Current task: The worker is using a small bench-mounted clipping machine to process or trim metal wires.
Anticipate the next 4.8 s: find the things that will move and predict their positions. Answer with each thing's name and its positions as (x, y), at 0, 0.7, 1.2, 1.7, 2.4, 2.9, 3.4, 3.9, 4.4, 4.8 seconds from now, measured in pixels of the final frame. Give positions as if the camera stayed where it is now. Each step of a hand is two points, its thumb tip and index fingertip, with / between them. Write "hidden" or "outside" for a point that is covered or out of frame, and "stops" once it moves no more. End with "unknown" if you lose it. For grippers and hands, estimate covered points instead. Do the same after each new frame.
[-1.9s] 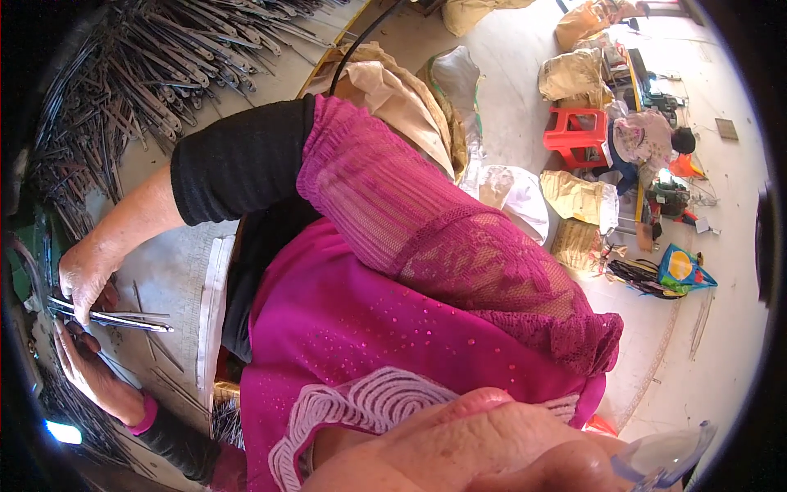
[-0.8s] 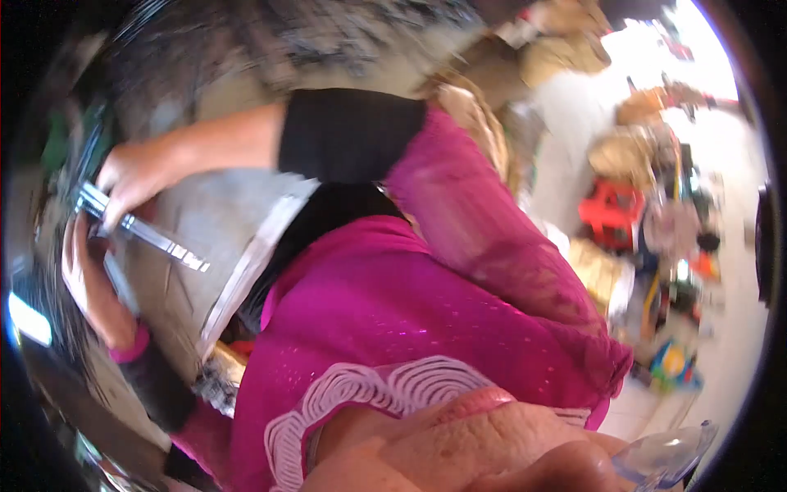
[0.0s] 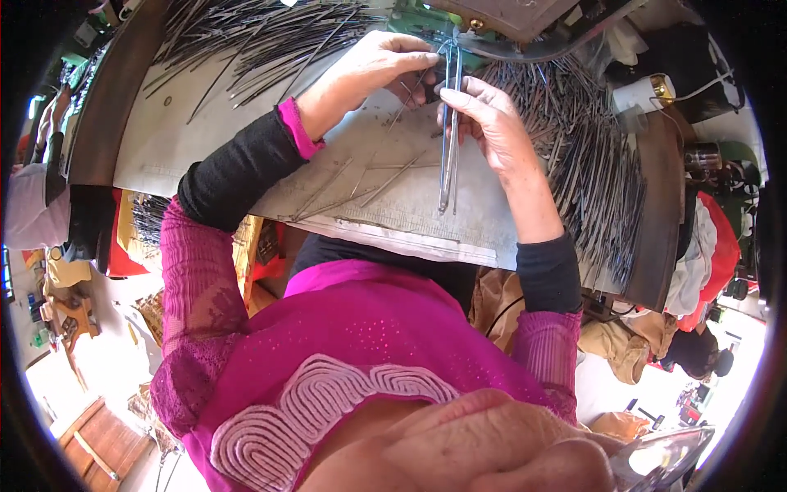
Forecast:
folded metal rib assembly: (450, 125) (451, 123) (448, 123) (445, 124) (463, 128) (604, 172) hidden hidden hidden hidden
jointed metal rib assembly: hidden hidden hidden hidden hidden (467, 125) (454, 131) (459, 118) (459, 105) (458, 104)
short metal strut: (390, 182) (390, 182) (390, 182) (390, 182) (390, 182) (390, 182) (423, 143) (382, 127) (397, 104) (396, 99)
left hand: (437, 59)/(439, 61) (443, 53)/(435, 72) (448, 54)/(441, 69) (449, 58)/(439, 75) (449, 57)/(437, 76) (430, 147)/(411, 135) (407, 143)/(409, 126) (423, 108)/(418, 100) (430, 87)/(428, 88) (429, 78)/(425, 83)
right hand: (450, 92)/(439, 93) (456, 83)/(445, 86) (452, 81)/(441, 88) (448, 84)/(441, 90) (461, 85)/(450, 85) (603, 147)/(600, 143) (476, 132)/(472, 113) (478, 125)/(482, 119) (467, 112)/(461, 103) (466, 109)/(452, 104)

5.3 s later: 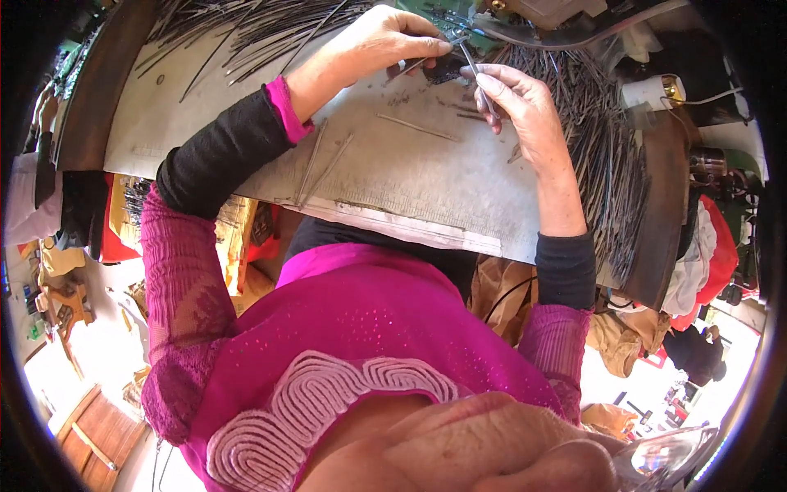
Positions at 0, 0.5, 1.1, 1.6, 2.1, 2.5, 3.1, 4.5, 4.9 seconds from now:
jointed metal rib assembly: (478, 79) (477, 64) (477, 71) (494, 69) (490, 69) (487, 69) (492, 69) (477, 59) (476, 67)
short metal strut: (412, 66) (415, 45) (446, 105) (482, 96) (480, 97) (479, 99) (483, 102) hidden hidden
left hand: (447, 47)/(439, 56) (446, 32)/(437, 45) (474, 76)/(460, 81) outside outside (256, 2)/outside (261, 8)/(255, 7) (424, 35)/(416, 26) (435, 38)/(427, 29)
right hand: (484, 79)/(466, 75) (483, 63)/(471, 58) (507, 60)/(495, 56) (520, 57)/(510, 50) (520, 54)/(508, 49) (518, 55)/(504, 49) (521, 55)/(507, 48) (479, 54)/(467, 53) (476, 56)/(464, 55)

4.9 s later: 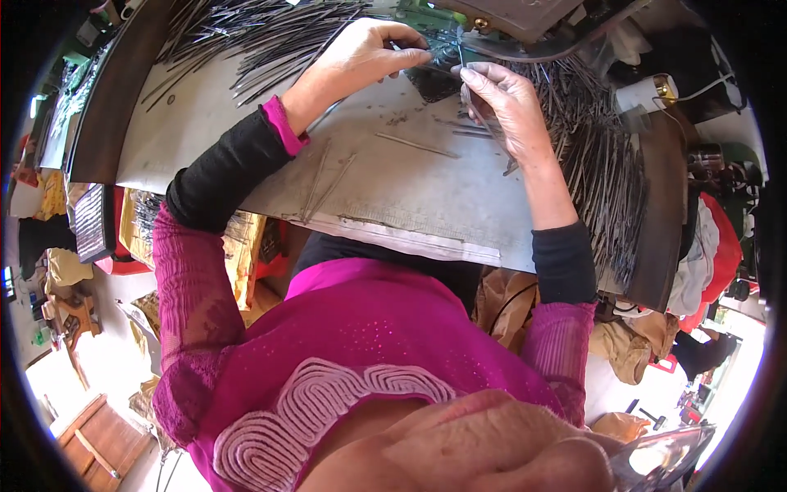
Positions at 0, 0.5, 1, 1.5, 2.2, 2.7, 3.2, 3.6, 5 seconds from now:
jointed metal rib assembly: (467, 84) (467, 84) (464, 82) (463, 82) (469, 83) (466, 87) (464, 83) (469, 96) (453, 103)
long dark metal rib: (330, 111) hidden hidden hidden (357, 94) (373, 97) (370, 95) (379, 111) (398, 114)
left hand: (428, 58)/(421, 49) (434, 59)/(426, 49) (433, 58)/(426, 47) (431, 60)/(423, 48) (430, 50)/(430, 61) (442, 51)/(443, 59) (440, 49)/(439, 63) (450, 56)/(450, 74) (463, 93)/(452, 97)
right hand: (467, 73)/(456, 73) (470, 76)/(457, 78) (467, 76)/(457, 78) (467, 77)/(454, 79) (472, 81)/(460, 81) (467, 90)/(459, 87) (461, 87)/(454, 86) (471, 91)/(466, 90) (459, 106)/(460, 112)

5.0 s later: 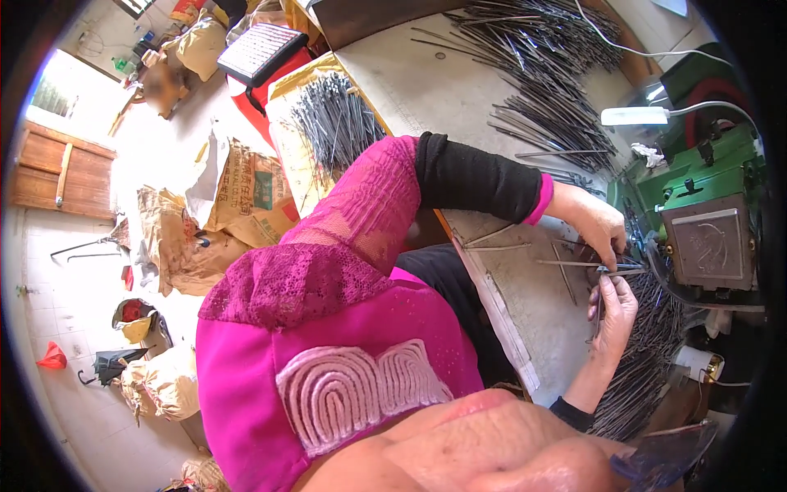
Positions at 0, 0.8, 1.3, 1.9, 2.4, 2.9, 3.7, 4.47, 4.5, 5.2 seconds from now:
jointed metal rib assembly: (603, 269) (608, 257) (634, 246) (638, 239) (636, 239) (632, 251) (597, 289) (584, 293) stops
long dark metal rib: (568, 242) (576, 218) (566, 198) (573, 202) (571, 204) (566, 205) hidden hidden hidden hidden
thin hooked metal wire: hidden hidden hidden hidden hidden hidden (555, 192) (531, 213) (532, 214) (569, 217)
left hand: (615, 271)/(605, 264) (608, 260)/(596, 256) (626, 231)/(612, 227) (639, 212)/(615, 214) (638, 216)/(616, 214) (635, 230)/(614, 222) (592, 201)/(590, 190) (593, 223)/(589, 208) (594, 224)/(589, 209) (632, 232)/(628, 235)
right hand: (605, 275)/(601, 279) (616, 283)/(610, 275) (645, 281)/(638, 269) (653, 279)/(649, 265) (650, 279)/(644, 266) (646, 277)/(650, 269) (602, 286)/(602, 271) (593, 285)/(586, 275) (592, 285)/(586, 274) (597, 282)/(595, 267)

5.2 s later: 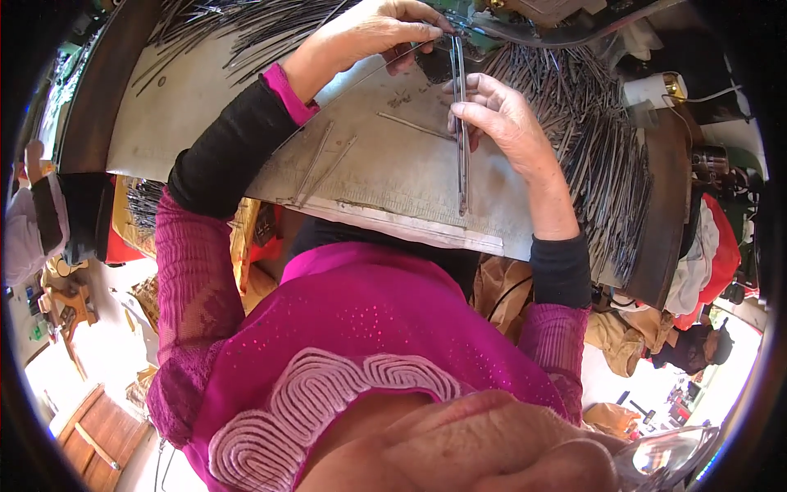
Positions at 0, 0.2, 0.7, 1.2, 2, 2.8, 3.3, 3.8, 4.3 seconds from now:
jointed metal rib assembly: (461, 123) (462, 119) (463, 116) (464, 115) (466, 112) (464, 113) (500, 120) (633, 141) hidden
thin hooked metal wire: (363, 80) (360, 84) (367, 82) (370, 80) (401, 111) (399, 112) hidden hidden hidden
short metal strut: (330, 170) (330, 170) (330, 170) (330, 170) (330, 170) (330, 170) (330, 170) (330, 170) (358, 164)
left hand: (445, 28)/(449, 34) (443, 31)/(450, 32) (456, 22)/(444, 36) (449, 24)/(435, 38) (461, 34)/(446, 53) (463, 34)/(447, 55) (470, 62)/(452, 75) (467, 97)/(450, 101) (366, 143)/(361, 126)
right hand: (458, 106)/(447, 93) (462, 99)/(449, 87) (465, 93)/(453, 81) (467, 90)/(454, 86) (468, 66)/(458, 67) (468, 62)/(458, 64) (483, 87)/(471, 82) (617, 129)/(613, 117) (608, 130)/(612, 115)

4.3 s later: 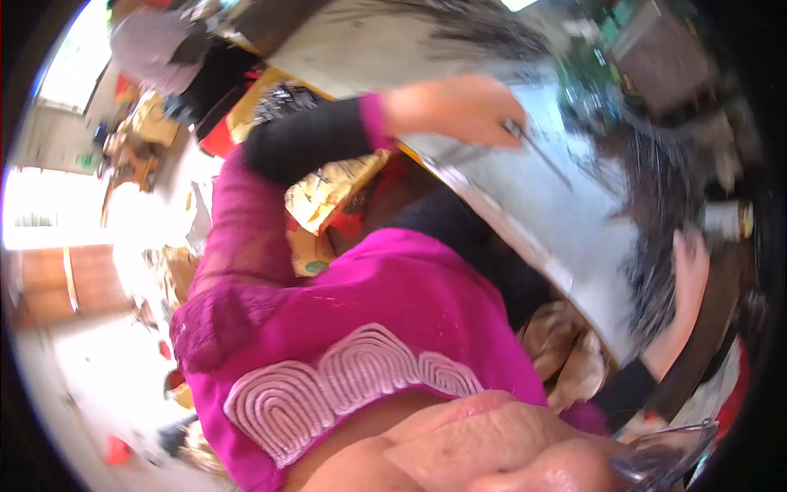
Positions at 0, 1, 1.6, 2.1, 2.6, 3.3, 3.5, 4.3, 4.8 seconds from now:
short metal strut: (547, 160) (552, 163) (550, 167) (537, 141) (555, 123) (566, 114) (567, 110) (580, 140) (598, 160)
short metal strut: hidden (543, 174) (557, 172) (531, 147) stops
short metal strut: (498, 164) (545, 179) (559, 175) (546, 164) stops
short jointed metal link: hidden (602, 180) (594, 170) (597, 164) (590, 143) (606, 139) (609, 139) (622, 137) (628, 140)
left hand: (518, 145)/(515, 136) (524, 162)/(528, 153) (542, 161)/(543, 151) (567, 138)/(564, 135) (579, 117)/(577, 122) (592, 110)/(586, 116) (596, 105)/(585, 115) (605, 134)/(598, 140) (518, 39)/(518, 24)
right hand: (681, 235)/(688, 226) (617, 207)/(622, 192) (609, 187)/(612, 175) (613, 160)/(612, 156) (591, 159)/(589, 148) (608, 147)/(603, 138) unknown

